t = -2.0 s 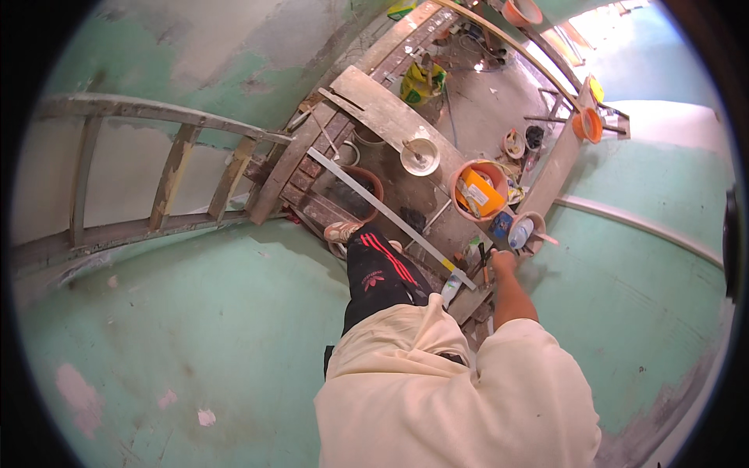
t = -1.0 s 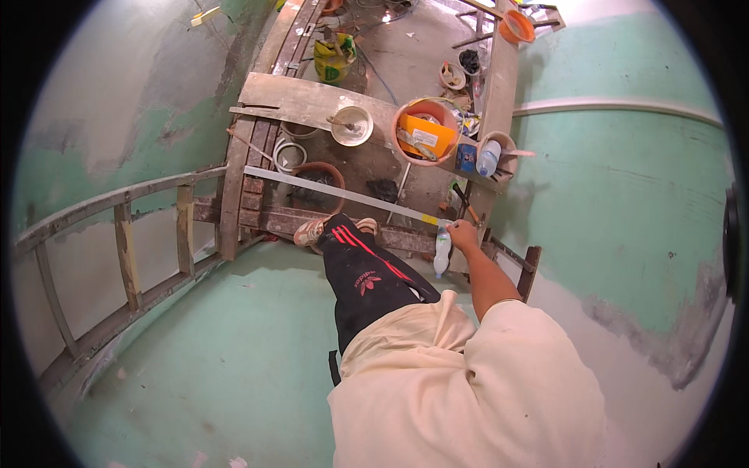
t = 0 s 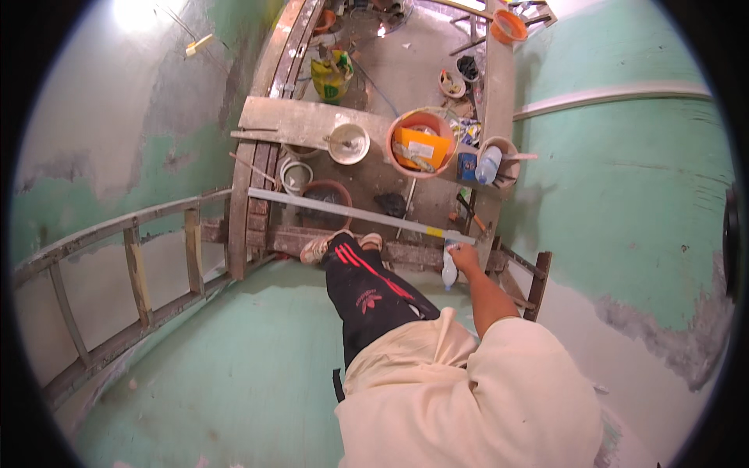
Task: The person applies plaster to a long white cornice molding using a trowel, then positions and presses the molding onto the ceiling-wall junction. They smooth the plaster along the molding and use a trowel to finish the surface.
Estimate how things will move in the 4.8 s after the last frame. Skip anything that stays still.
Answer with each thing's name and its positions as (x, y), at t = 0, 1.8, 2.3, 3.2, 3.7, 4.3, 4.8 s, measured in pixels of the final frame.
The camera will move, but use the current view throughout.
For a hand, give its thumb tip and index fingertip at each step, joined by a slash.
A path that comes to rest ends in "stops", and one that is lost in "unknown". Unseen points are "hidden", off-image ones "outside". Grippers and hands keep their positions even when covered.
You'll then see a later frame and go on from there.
putty knife with wooden handle: (338, 142) hidden (354, 151) (135, 285) hidden hidden hidden
left hand: outside (234, 431)/(214, 436) (235, 434)/(214, 434) outside outside unknown
right hand: (447, 250)/(455, 250) (350, 132)/(351, 136) (351, 152)/(355, 150) (165, 288)/(158, 281) unknown

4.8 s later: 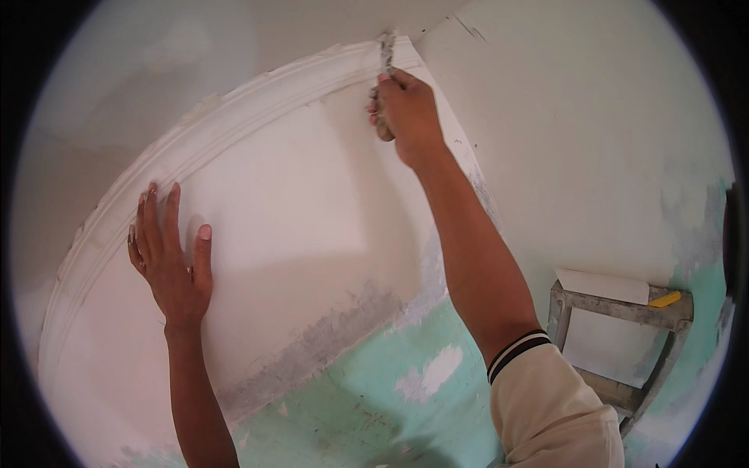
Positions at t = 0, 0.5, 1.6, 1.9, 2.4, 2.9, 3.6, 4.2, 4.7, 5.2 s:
putty knife with wooden handle: (385, 84) (276, 126) (305, 70) (296, 73) (399, 44) (372, 84) (194, 176) (156, 408) outside outside
left hand: (201, 226)/(175, 187) (201, 226)/(176, 187) (172, 244)/(152, 208) (172, 244)/(150, 210) (172, 243)/(150, 207) (175, 247)/(153, 208) (135, 295)/(117, 258) outside/(129, 465) unknown
right hand: (382, 76)/(372, 86) (268, 132)/(266, 131) (337, 80)/(303, 68) (338, 69)/(290, 66) (428, 52)/(397, 37) (367, 78)/(361, 78) (175, 180)/(196, 153) (161, 407)/(148, 405) outside outside

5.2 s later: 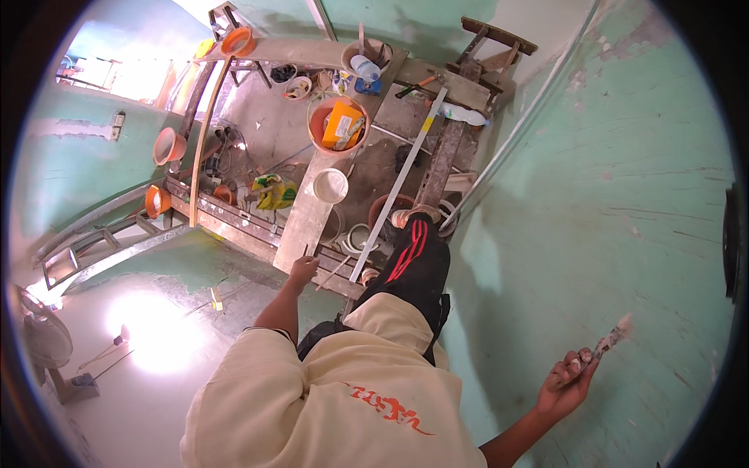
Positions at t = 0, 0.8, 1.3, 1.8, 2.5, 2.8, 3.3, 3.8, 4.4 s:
putty knife with wooden handle: (594, 353) (491, 249) (458, 226) (561, 350) hidden hidden hidden hidden hidden
small white plastic tub: (330, 186) (330, 186) (394, 182) (509, 172) (637, 360) (638, 373) (683, 318) (705, 276) (693, 274)
left hand: (318, 257)/(317, 260) (329, 203)/(335, 201) (380, 200)/(377, 194) (464, 187)/(470, 176) (623, 325)/(624, 307) (633, 335)/(635, 318) (681, 280)/(676, 273) (706, 238)/(696, 235) (693, 249)/(679, 237)
right hand: (594, 368)/(588, 359) (493, 258)/(489, 247) (457, 235)/(455, 227) (551, 365)/(562, 356) unknown

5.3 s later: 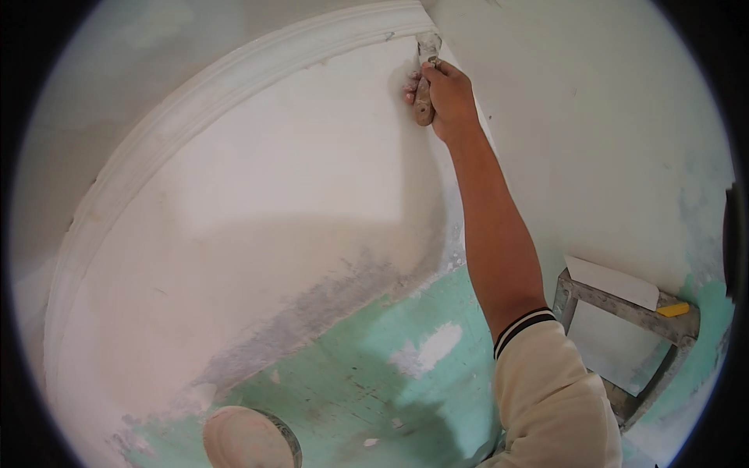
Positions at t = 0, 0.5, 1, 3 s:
putty knife with wooden handle: (426, 76) (377, 87) (269, 146) (200, 167)
small white plastic tub: (250, 442) (255, 450) (247, 465) outside
right hand: (424, 65)/(416, 72) (376, 75)/(366, 83) (262, 134)/(257, 137) (187, 155)/(194, 147)

